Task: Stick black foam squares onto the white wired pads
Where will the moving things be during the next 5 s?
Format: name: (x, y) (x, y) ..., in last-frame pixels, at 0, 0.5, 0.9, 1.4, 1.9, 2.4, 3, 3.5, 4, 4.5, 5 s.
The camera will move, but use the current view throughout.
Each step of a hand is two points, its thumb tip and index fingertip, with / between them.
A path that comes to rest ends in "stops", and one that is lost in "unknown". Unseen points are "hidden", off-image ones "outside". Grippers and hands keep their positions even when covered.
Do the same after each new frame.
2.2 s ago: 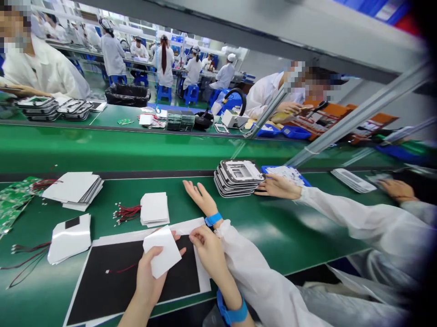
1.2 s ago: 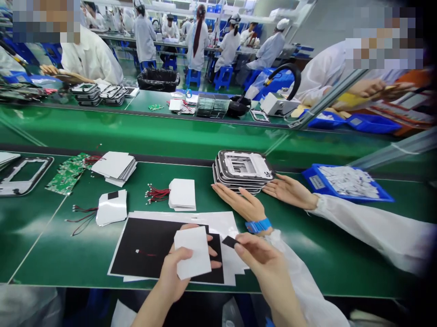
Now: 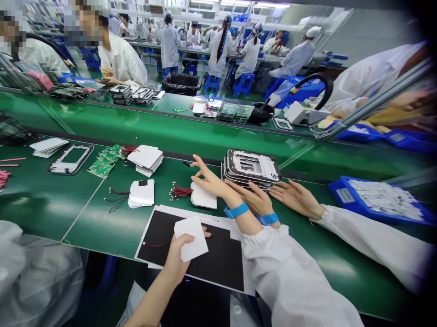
white wired pad: (190, 238) (190, 249) (209, 260) (224, 259) (227, 262) (227, 262) (226, 260) (226, 260) (224, 260) (223, 261) (220, 261)
black foam square: (187, 164) (187, 171) (244, 236) (230, 251) (232, 250) (231, 250) (231, 249) (230, 247) (225, 251) (226, 246) (224, 244)
left hand: (194, 236)/(199, 219) (194, 249)/(198, 228) (208, 253)/(212, 229) (219, 244)/(231, 238) (232, 248)/(230, 240) (236, 246)/(230, 241) (236, 245)/(229, 240) (234, 243)/(230, 239) (231, 241)/(228, 240) (229, 243)/(228, 241) (224, 243)/(224, 239)
right hand: (194, 177)/(193, 155) (193, 185)/(192, 162) (249, 232)/(268, 217) (239, 244)/(258, 241) (240, 242)/(263, 242) (240, 244)/(263, 242) (237, 244)/(259, 241) (236, 241)/(259, 240) (274, 183)/(243, 185) unknown

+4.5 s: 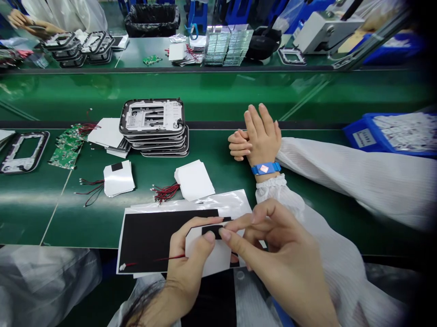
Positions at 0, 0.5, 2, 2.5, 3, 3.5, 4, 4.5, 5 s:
white wired pad: (208, 251) (206, 248) (120, 180) (124, 183) (122, 183) (122, 184) (120, 179) (115, 177) (115, 177)
black foam square: (212, 232) (210, 228) (117, 168) hidden hidden hidden hidden (116, 166) (116, 166)
left hand: (215, 228)/(215, 223) (211, 226)/(212, 220) (106, 182)/(102, 181) (114, 199)/(137, 170) (111, 196)/(134, 175) (110, 196)/(135, 176) (107, 194)/(136, 168) (214, 295)/(227, 248) (218, 264)/(225, 246)

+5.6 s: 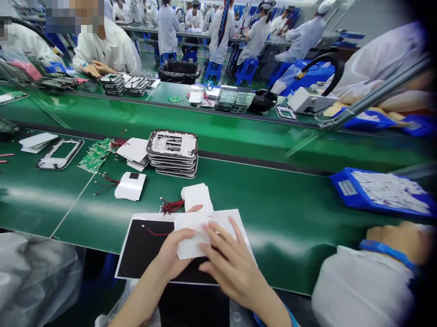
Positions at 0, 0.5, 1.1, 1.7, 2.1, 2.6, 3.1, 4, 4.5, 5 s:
white wired pad: (193, 234) (197, 239) (197, 238) (198, 239) (209, 267) (201, 268) (201, 268) (204, 262) stops
black foam square: hidden (222, 238) (222, 234) (243, 221) (238, 261) (213, 259) (211, 257) (211, 253) (209, 250) (209, 249)
left hand: (195, 230)/(199, 206) (200, 236)/(207, 217) (202, 235)/(201, 212) (204, 237)/(206, 216) (211, 278)/(222, 234) (208, 263)/(214, 242) (211, 259)/(211, 247) (217, 250)/(211, 247) (216, 245)/(210, 244) (214, 243)/(206, 247)
right hand: (209, 252)/(203, 242) (231, 238)/(223, 235) (232, 237)/(229, 242) (246, 223)/(248, 228) (242, 252)/(247, 258) (222, 250)/(238, 252) (219, 246)/(245, 242) (220, 240)/(248, 239) (218, 242)/(242, 242) (219, 240)/(240, 244)

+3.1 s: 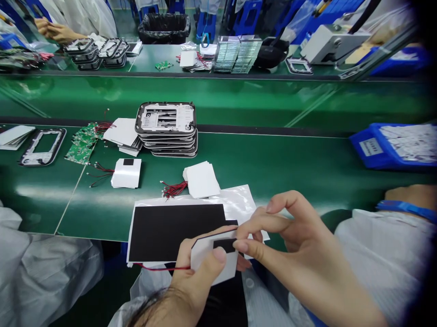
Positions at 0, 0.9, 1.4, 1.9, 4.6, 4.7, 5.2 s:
white wired pad: (214, 259) (215, 256) (214, 255) (214, 253) (136, 177) stops
black foam square: (225, 245) (225, 240) (222, 237) (222, 235) hidden hidden hidden
left hand: (225, 248)/(222, 231) (231, 239)/(223, 232) (230, 233)/(221, 229) (227, 229)/(217, 232) (125, 195)/(139, 160) (129, 189)/(138, 163) (136, 177)/(136, 164)
right hand: (234, 233)/(264, 225) (234, 225)/(268, 220) (232, 227)/(260, 224) (232, 225)/(258, 227) (228, 200)/(221, 200) stops

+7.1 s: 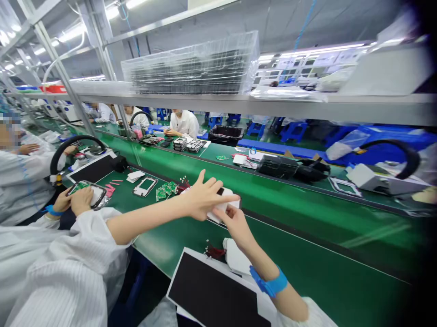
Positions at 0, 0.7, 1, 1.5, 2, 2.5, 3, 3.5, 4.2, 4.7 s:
white wired pad: (224, 203) (202, 171) (199, 173) (175, 169) stops
stack of wired pads with foam squares: (224, 206) (201, 173) (197, 175) (174, 170) stops
bunch of white wired pads: (237, 258) (237, 258) (237, 258) (237, 258) (234, 256) (233, 253) (238, 249) (237, 271) (214, 279) (236, 301)
left hand: (209, 207)/(237, 197) (203, 175)/(206, 172) (199, 178)/(204, 172) (218, 155)/(210, 134) (220, 260)/(227, 262) outside/(242, 312) (226, 247)/(234, 247) (237, 267)/(245, 264) (221, 277)/(223, 263) (238, 287)/(244, 273)
right hand: (212, 206)/(209, 203) outside (346, 302)/(353, 315) (254, 276)/(244, 258) (244, 270)/(226, 239) (237, 267)/(228, 237) (238, 261)/(242, 228) (239, 290)/(233, 244) (215, 299)/(208, 253) outside

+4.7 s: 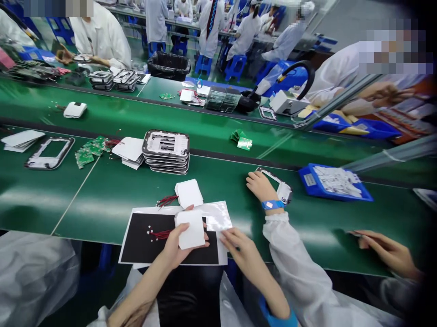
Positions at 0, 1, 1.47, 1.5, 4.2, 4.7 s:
bunch of white wired pads: (190, 229) (190, 229) (201, 238) (201, 239) hidden (193, 242)
black foam square: hidden (213, 236) (230, 242) (228, 245) (200, 233) (198, 233)
left hand: (189, 223)/(195, 207) (193, 223)/(194, 208) (209, 247)/(205, 220) (209, 250)/(207, 223) unknown
right hand: (224, 237)/(217, 235) (218, 230)/(215, 225) (233, 238)/(237, 242) (231, 240)/(236, 246) (211, 231)/(230, 230) (206, 228)/(217, 228)

